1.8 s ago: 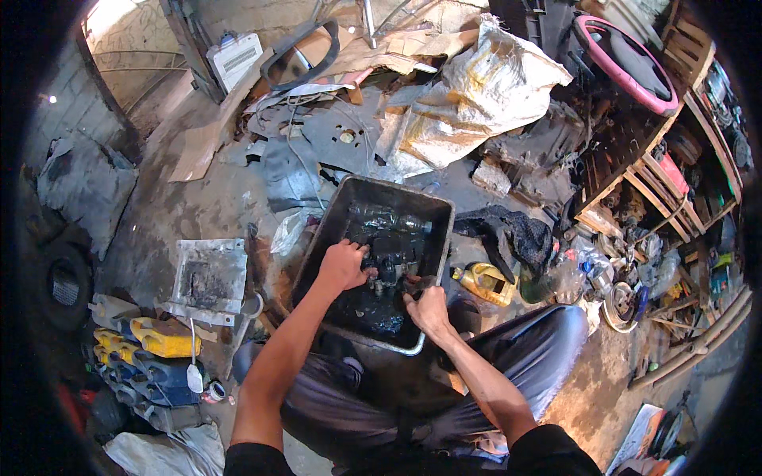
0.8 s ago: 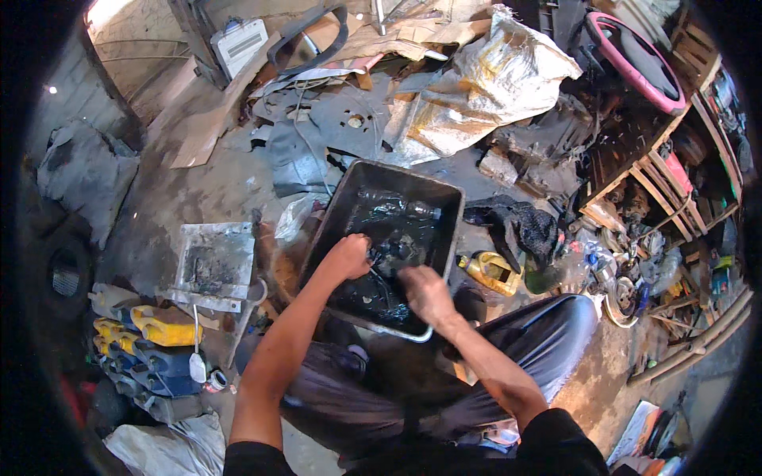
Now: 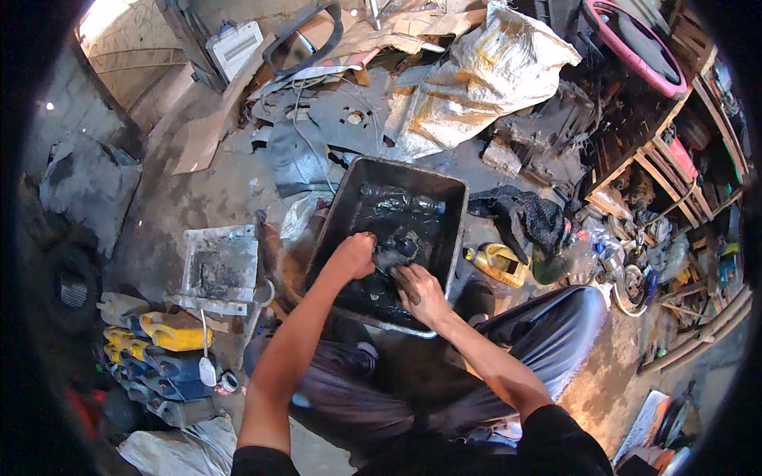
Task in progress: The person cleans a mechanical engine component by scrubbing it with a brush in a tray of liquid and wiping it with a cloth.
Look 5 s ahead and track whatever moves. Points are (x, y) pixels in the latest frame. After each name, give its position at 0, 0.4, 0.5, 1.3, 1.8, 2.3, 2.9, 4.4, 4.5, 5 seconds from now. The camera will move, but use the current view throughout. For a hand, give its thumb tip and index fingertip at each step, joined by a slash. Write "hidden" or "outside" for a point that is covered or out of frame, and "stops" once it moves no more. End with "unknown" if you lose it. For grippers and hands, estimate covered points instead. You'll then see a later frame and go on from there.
wooden-handled paintbrush: (401, 278) (407, 277) (409, 271) (408, 239) (450, 239) (433, 257) (394, 281) (436, 235) stops
left hand: (369, 262)/(369, 247) (368, 262)/(369, 247) (368, 262)/(369, 246) (364, 256)/(359, 244) (372, 256)/(370, 237) (374, 258)/(375, 234) (370, 259)/(374, 233) (387, 254)/(380, 227) (391, 254)/(392, 223) (420, 253)/(428, 231)
right hand: (404, 288)/(399, 271) (405, 284)/(400, 267) (408, 282)/(404, 265) (412, 246)/(413, 236) (430, 241)/(438, 240) (419, 256)/(428, 253) (398, 287)/(391, 269) (501, 243)/(507, 239) (500, 247)/(507, 246) (446, 269)/(448, 265)

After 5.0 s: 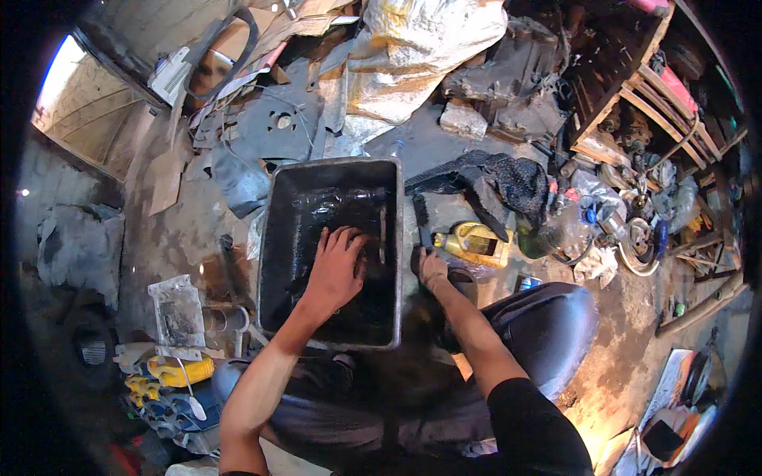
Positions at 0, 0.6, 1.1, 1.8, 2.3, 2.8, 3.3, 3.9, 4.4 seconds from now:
metal engine component: (345, 252) (342, 254) (340, 258) (339, 257) (341, 257) (324, 246) (330, 242) stops
long dark wire brush: (424, 228) (438, 191) (382, 249) (361, 252) (370, 249) (342, 223) (356, 248) (389, 256) (441, 239)
left hand: (362, 263)/(365, 238) (347, 259)/(335, 228) (316, 266)/(313, 257) (314, 278)/(319, 251) (312, 273)/(318, 247) (290, 251)/(303, 227) (289, 248)/(306, 225) (289, 246)/(303, 224) (294, 239)/(293, 226)
right hand: (423, 257)/(426, 250) (446, 232)/(456, 225) (398, 278)/(423, 254) (350, 285)/(380, 254) (358, 277)/(389, 251) (354, 258)/(369, 223) (372, 266)/(376, 253) (427, 256)/(409, 268) (457, 238)/(465, 235)

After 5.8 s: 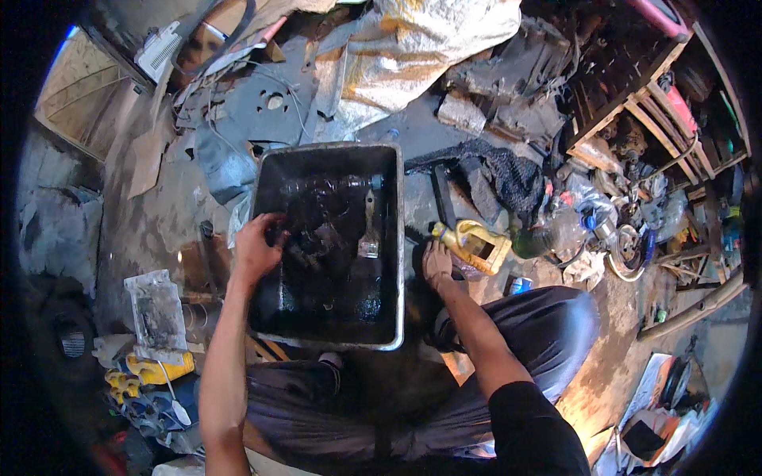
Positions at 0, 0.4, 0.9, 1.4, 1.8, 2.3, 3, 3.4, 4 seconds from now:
metal engine component: (314, 242) (314, 236) (327, 232) (316, 234) (319, 236) (328, 243) (327, 245) (330, 239) (338, 235)
long dark wire brush: (423, 255) (422, 241) (472, 182) (347, 220) (363, 227) (361, 223) (361, 232) (361, 209) (360, 201)
left hand: (285, 235)/(281, 217) (286, 234)/(282, 215) (287, 227)/(285, 206) (288, 236)/(287, 215) (283, 233)/(290, 227) (323, 283)/(305, 230) (315, 259)/(306, 221) (324, 256)/(304, 223) (342, 253)/(322, 226)
right hand: (428, 252)/(432, 243) (437, 246)/(440, 237) (464, 213)/(471, 200) (341, 263)/(367, 230) (349, 266)/(373, 235) (357, 252)/(372, 224) (359, 265)/(376, 235) (354, 249)/(362, 214) (358, 250)/(374, 211)

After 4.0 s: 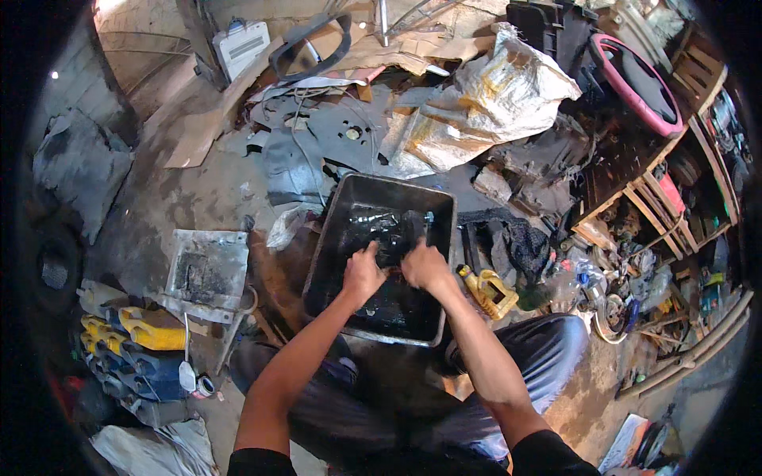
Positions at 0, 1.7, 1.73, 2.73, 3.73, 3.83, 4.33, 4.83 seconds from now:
metal engine component: (388, 256) (393, 256) (391, 260) (385, 269) (378, 266) (383, 267) (377, 265) (378, 277)
long dark wire brush: (416, 232) (460, 238) (457, 240) (414, 265) (402, 273) (406, 264) (405, 242) (405, 289)
left hand: (388, 271)/(376, 247) (382, 286)/(377, 243) (380, 290)/(375, 247) (371, 259)/(365, 254) (367, 259)/(364, 253) (372, 261)/(369, 255) (368, 261)/(364, 254) (369, 270)/(364, 262)
right hand: (407, 268)/(423, 242) (464, 268)/(473, 247) (462, 269)/(470, 249) (410, 308)/(425, 275) (402, 320)/(412, 287) (403, 307)/(414, 274) (402, 291)/(414, 257) (404, 342)/(412, 303)

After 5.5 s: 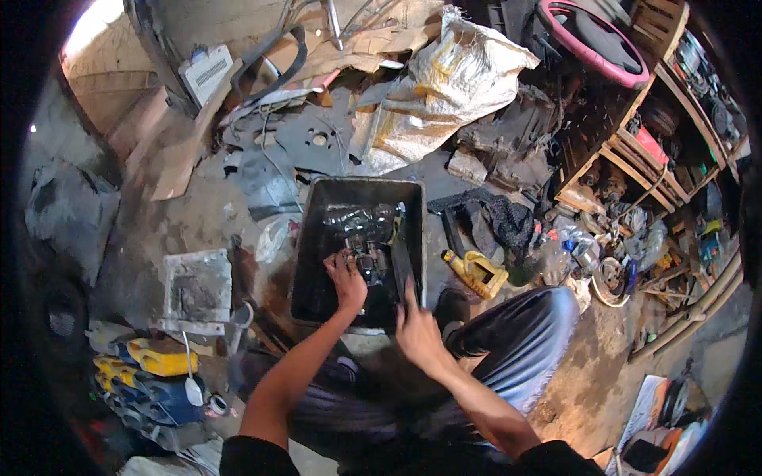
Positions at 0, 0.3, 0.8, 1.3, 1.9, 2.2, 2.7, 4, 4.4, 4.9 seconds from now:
metal engine component: (368, 261) (362, 269) (368, 272) (369, 279) (371, 281) (370, 280) (368, 284) (370, 263) (365, 260) (364, 251)
long dark wire brush: (402, 269) (391, 275) (402, 245) (417, 226) (415, 239) (418, 242) (411, 242) (408, 266) (392, 263) (384, 246)
left hand: (351, 256)/(347, 251) (351, 267)/(345, 261) (356, 269)/(350, 261) (378, 292)/(350, 273) (382, 285)/(347, 259) (384, 299)/(351, 255) (348, 279)/(336, 262) (358, 259)/(349, 260) (350, 255)/(343, 259) (348, 246)/(341, 250)
right hand: (402, 306)/(413, 275) (387, 322)/(400, 288) (416, 271)/(423, 253) (430, 252)/(436, 228) (429, 265)/(441, 240) (428, 265)/(443, 244) (424, 270)/(431, 251) (404, 283)/(415, 256) (389, 292)/(406, 261) (377, 281)/(397, 251)

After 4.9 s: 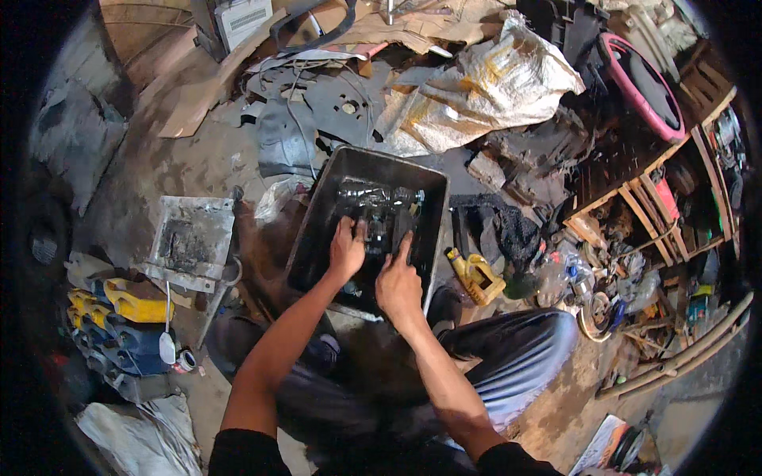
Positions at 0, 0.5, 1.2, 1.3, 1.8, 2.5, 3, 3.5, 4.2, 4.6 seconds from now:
metal engine component: (376, 232) (379, 237) (383, 250) (376, 250) (377, 227) (374, 228) (375, 232) (377, 267) (368, 265) (344, 243)
long dark wire brush: (402, 232) (403, 246) (419, 243) (407, 251) (448, 245) (448, 244) (451, 237) (446, 246) (428, 260) (412, 222)
left hand: (361, 224)/(353, 226) (361, 227)/(352, 228) (366, 245)/(355, 243) (365, 250)/(355, 247) (354, 220)/(355, 211) (371, 246)/(353, 208) (371, 258)/(362, 215) (381, 249)/(370, 221) (384, 250)/(357, 223) (348, 226)/(305, 213)
right hand: (388, 267)/(415, 240) (391, 272)/(417, 240) (408, 266)/(426, 239) (406, 274)/(421, 248) (450, 257)/(461, 245) (447, 265)/(468, 243) (448, 258)/(465, 243) (444, 265)/(460, 254) (417, 278)/(441, 273) (408, 244)/(425, 236)

